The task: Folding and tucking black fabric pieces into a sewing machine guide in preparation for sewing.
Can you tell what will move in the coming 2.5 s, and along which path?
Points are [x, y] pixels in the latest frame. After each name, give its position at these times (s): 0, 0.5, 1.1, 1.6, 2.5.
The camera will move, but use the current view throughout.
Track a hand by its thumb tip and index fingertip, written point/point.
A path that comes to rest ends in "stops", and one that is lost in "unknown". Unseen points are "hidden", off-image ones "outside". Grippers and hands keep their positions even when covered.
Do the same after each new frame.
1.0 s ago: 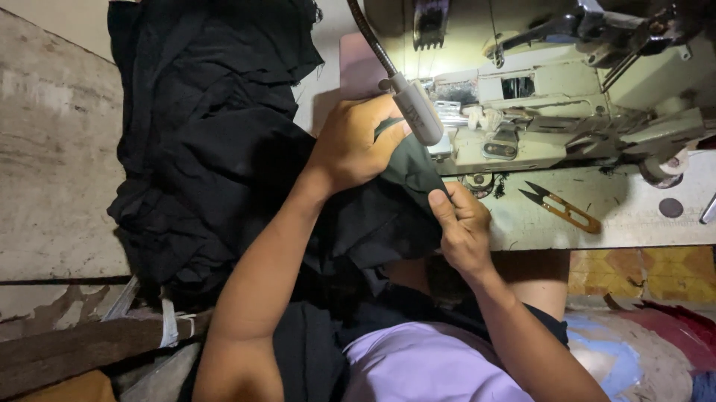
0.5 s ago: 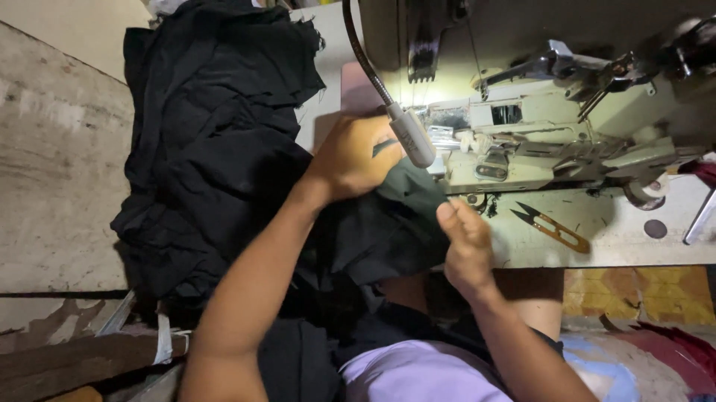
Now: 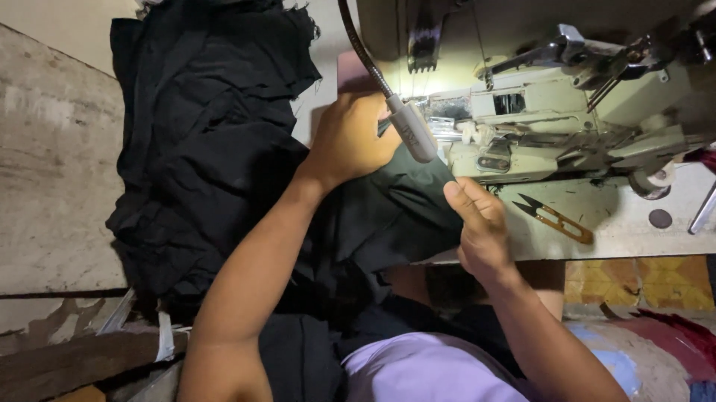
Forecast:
black fabric piece: [383, 218] [372, 213] [360, 194] [359, 200] [337, 192]
left hand: [389, 120]/[378, 134] [393, 125]/[386, 121] [385, 100]/[372, 94] [377, 102]/[375, 91] [319, 118]/[321, 91]
right hand: [458, 192]/[445, 194] [440, 188]/[430, 196] [421, 178]/[408, 187] [421, 201]/[447, 231] [387, 195]/[402, 226]

